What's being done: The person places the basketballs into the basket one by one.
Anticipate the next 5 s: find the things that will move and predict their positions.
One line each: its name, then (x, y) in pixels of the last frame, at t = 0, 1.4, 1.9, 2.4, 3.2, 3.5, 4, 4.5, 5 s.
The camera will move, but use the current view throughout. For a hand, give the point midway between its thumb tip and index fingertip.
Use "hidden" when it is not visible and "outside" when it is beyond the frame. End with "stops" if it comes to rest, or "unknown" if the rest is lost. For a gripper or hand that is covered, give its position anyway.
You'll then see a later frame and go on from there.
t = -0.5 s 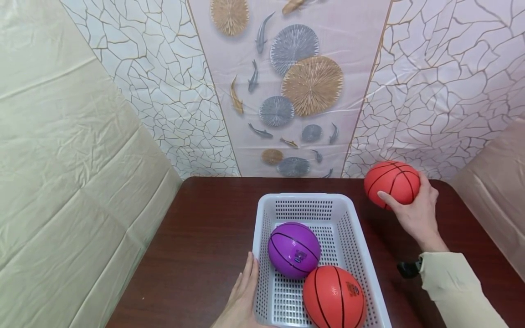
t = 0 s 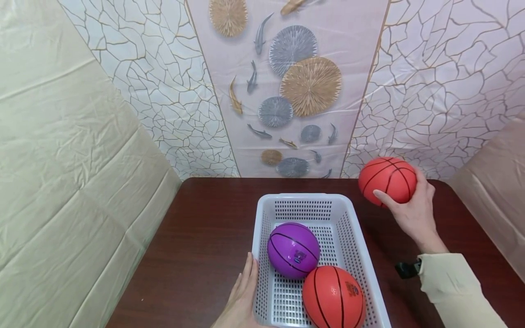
red basketball: (387, 181) (374, 181) (370, 180) (367, 181) (358, 184) (356, 185) (353, 185) (349, 187) (346, 190)
right hand: (399, 179) (387, 177) (381, 178) (378, 180) (370, 183) (369, 183) (365, 185) (361, 186) (359, 190)

